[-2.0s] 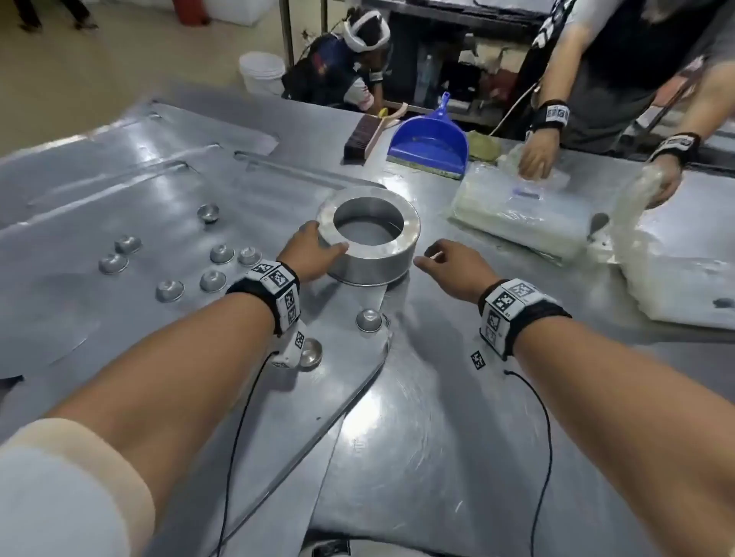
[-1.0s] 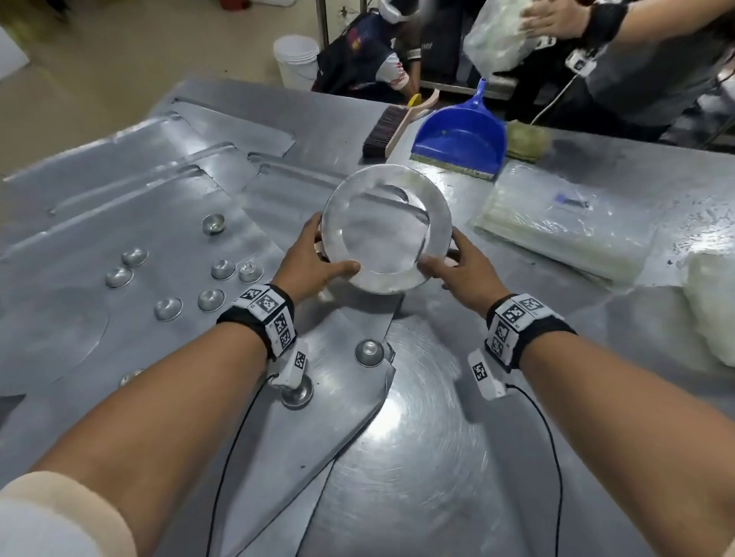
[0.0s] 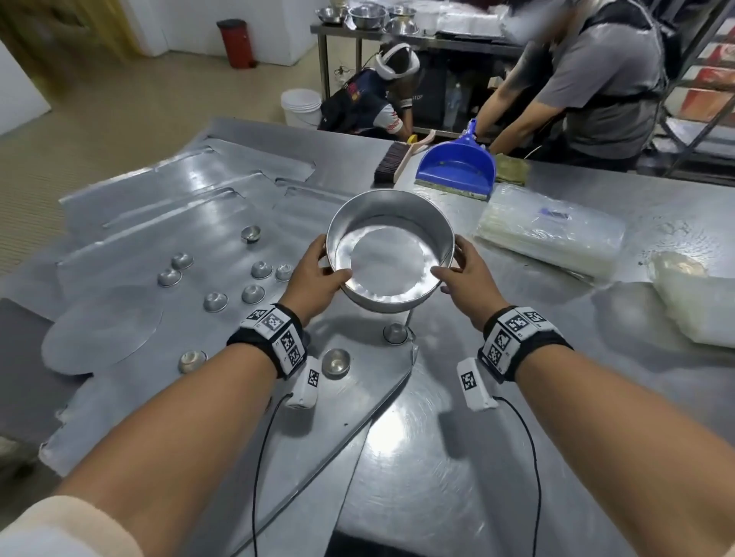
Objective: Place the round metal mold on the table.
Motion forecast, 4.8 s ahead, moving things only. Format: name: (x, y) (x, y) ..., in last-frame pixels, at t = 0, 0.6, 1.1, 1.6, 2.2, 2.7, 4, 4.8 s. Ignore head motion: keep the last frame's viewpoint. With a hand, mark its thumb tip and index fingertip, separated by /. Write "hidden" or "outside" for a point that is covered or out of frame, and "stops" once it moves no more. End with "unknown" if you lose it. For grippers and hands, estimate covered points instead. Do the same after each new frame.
round metal mold ring: (390, 250) (436, 273) (492, 344) (487, 344) (489, 355) stops
flat round metal disc: (101, 330) (101, 330) (101, 330) (101, 330) (101, 330) (104, 329) (84, 294) (121, 349)
left hand: (349, 272)/(343, 240) (382, 287)/(376, 240) (455, 360)/(456, 315) (455, 361)/(439, 319) (199, 338)/(197, 334) (45, 356)/(37, 350) outside (39, 347)/(38, 334)
right hand: (435, 270)/(445, 236) (481, 298)/(503, 263) (554, 383)/(556, 346) (550, 359)/(555, 337) (272, 319)/(279, 315) (146, 334)/(168, 323) (117, 257)/(126, 276) (131, 309)/(138, 297)

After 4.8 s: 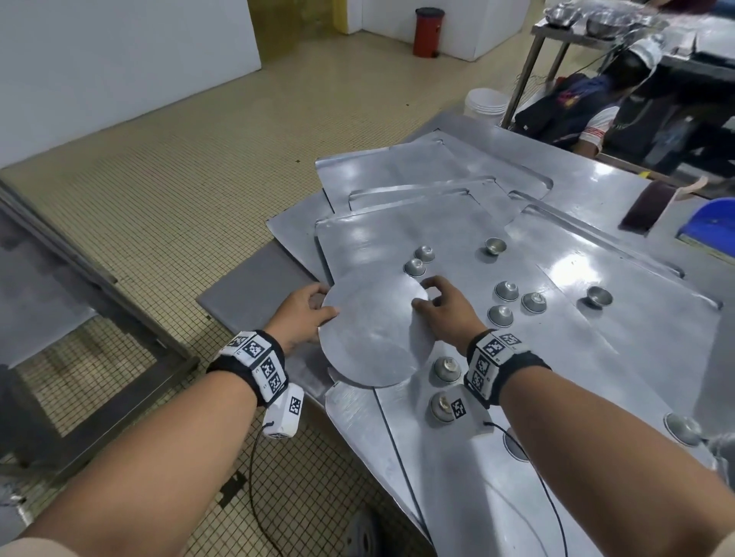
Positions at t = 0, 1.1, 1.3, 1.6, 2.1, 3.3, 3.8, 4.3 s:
flat round metal disc: (377, 327) outside outside outside outside outside outside outside
left hand: (338, 308)/(335, 295) (717, 422)/(704, 383) outside outside outside outside outside outside
right hand: (416, 299)/(419, 289) outside outside outside outside outside outside outside

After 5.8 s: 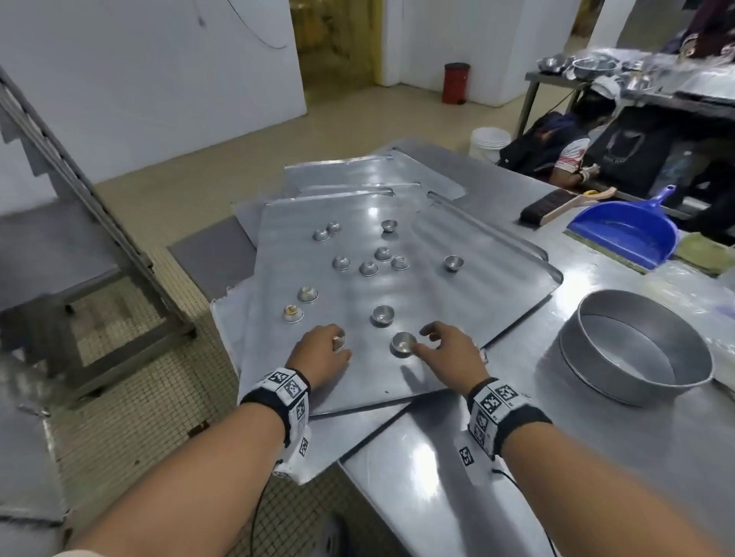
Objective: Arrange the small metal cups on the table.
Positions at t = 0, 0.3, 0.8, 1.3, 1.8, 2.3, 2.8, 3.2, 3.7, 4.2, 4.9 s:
small metal cup: (338, 341) (335, 338) (346, 335) (350, 334) (347, 333) (358, 338) (420, 365) (512, 408) (567, 418) (582, 405) (592, 395)
small metal cup: (403, 343) (404, 340) (402, 343) (404, 345) (405, 345) (405, 343) (474, 375) (575, 439) (624, 460) (619, 435) (625, 416)
left hand: (348, 351)/(344, 339) (333, 343)/(335, 323) (346, 342)/(353, 327) (349, 344)/(351, 326) (347, 348)/(351, 323) (360, 352)/(360, 331) (425, 387)/(421, 362) (527, 438)/(517, 404) (579, 445)/(580, 411) (593, 424)/(593, 399) (603, 412)/(596, 381)
right hand: (411, 344)/(421, 334) (389, 345)/(403, 327) (386, 349)/(403, 330) (386, 351)/(404, 333) (386, 352)/(405, 332) (389, 352)/(399, 335) (453, 387)/(467, 359) (553, 452)/(568, 426) (603, 470)/(619, 440) (601, 439)/(622, 419) (612, 420)/(634, 405)

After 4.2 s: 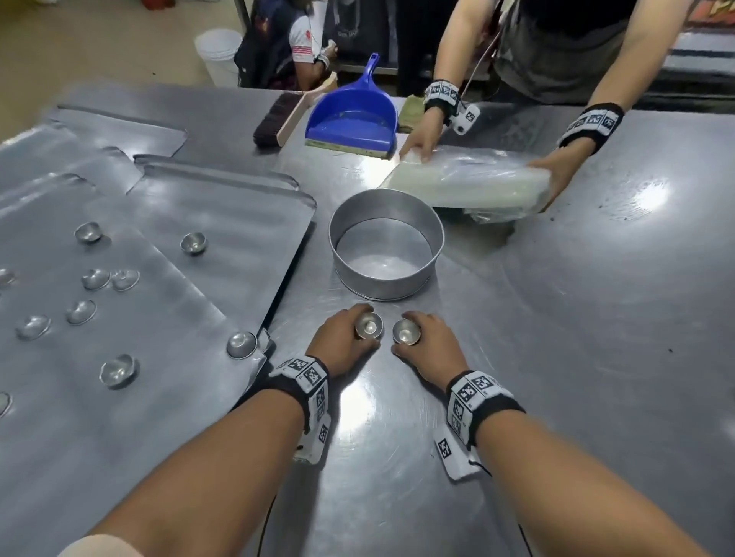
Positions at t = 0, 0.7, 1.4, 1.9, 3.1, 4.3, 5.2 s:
small metal cup: (369, 326) (373, 311) stops
small metal cup: (405, 332) (403, 313) stops
small metal cup: (117, 370) (117, 370) (117, 370) (117, 370) (118, 369) (126, 399) (158, 391)
small metal cup: (241, 343) (241, 343) (241, 343) (241, 343) (236, 341) (183, 379) (216, 372)
left hand: (379, 342)/(373, 316) (383, 325)/(371, 297) (381, 323)/(367, 296) (379, 335)/(358, 298) (123, 385)/(107, 343) (137, 412)/(127, 378) (175, 402)/(163, 373)
right hand: (392, 348)/(403, 316) (394, 325)/(406, 299) (394, 323)/(407, 300) (400, 335)/(424, 307) (226, 347)/(231, 323) (168, 401)/(174, 378) (196, 399)/(207, 357)

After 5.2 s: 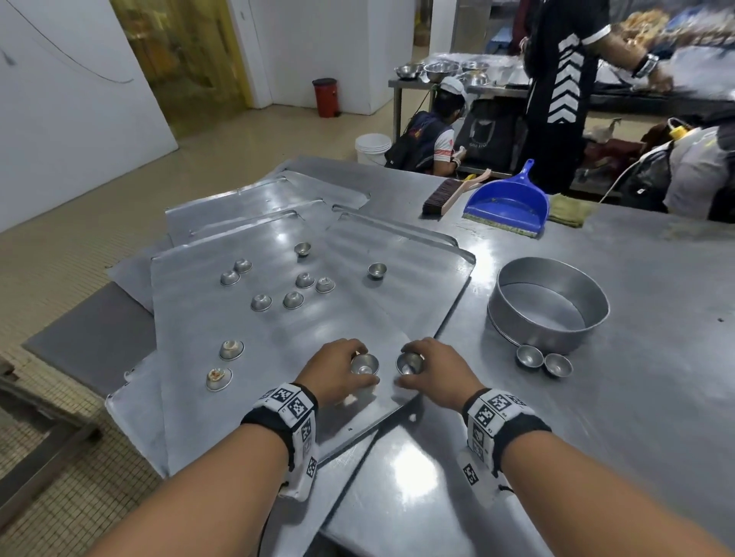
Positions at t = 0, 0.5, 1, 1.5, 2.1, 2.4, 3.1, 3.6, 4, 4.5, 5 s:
small metal cup: (364, 365) (475, 383) (512, 389) (520, 387) (526, 385) (525, 379) stops
small metal cup: (409, 364) (528, 391) (575, 410) (559, 408) (557, 398) (556, 391) stops
left hand: (379, 377)/(367, 354) (498, 401)/(481, 372) (527, 406)/(521, 375) (531, 404)/(526, 373) (537, 397)/(523, 371) (536, 392)/(522, 369) (536, 391)/(526, 370) (536, 391)/(526, 369) (537, 395)/(516, 359) (412, 392)/(390, 377) (229, 413)/(217, 395)
right hand: (394, 379)/(401, 351) (513, 410)/(518, 371) (560, 425)/(569, 390) (545, 418)/(560, 390) (550, 408)/(564, 386) (549, 401)/(563, 383) (553, 396)/(565, 380) (555, 395)/(564, 378) (558, 398)/(579, 378) (434, 375)/(437, 357) (284, 389)/(292, 370)

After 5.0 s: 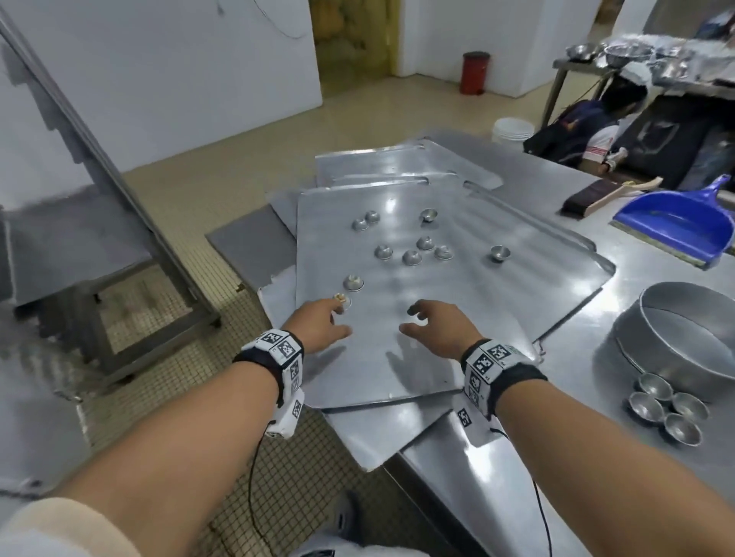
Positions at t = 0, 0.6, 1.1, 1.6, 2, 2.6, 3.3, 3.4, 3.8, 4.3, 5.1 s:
small stained metal cup: (341, 301) (337, 295) (328, 297) (329, 298) (326, 296) (326, 304) (367, 315) (389, 321) (525, 384) (625, 447) (632, 434)
small metal cup: (353, 283) (353, 283) (359, 288) (366, 299) (369, 300) (372, 311) (424, 323) (447, 330) (592, 409) (708, 501) (673, 462)
left hand: (351, 329)/(342, 313) (341, 298)/(339, 292) (331, 302)/(327, 294) (335, 300)/(336, 284) (330, 307)/(327, 294) (334, 315)/(323, 300) (378, 333)/(377, 308) (401, 340)/(399, 309) (539, 410)/(529, 372) (639, 477)/(631, 431) (637, 457)/(634, 420)
right hand: (401, 325)/(409, 313) (368, 299)/(373, 284) (356, 292)/(356, 285) (361, 303)/(362, 294) (363, 308)/(363, 300) (362, 318)/(373, 295) (409, 334)/(421, 310) (430, 342)/(444, 317) (573, 420)/(587, 392) (690, 514)/(705, 476) (655, 468)/(684, 451)

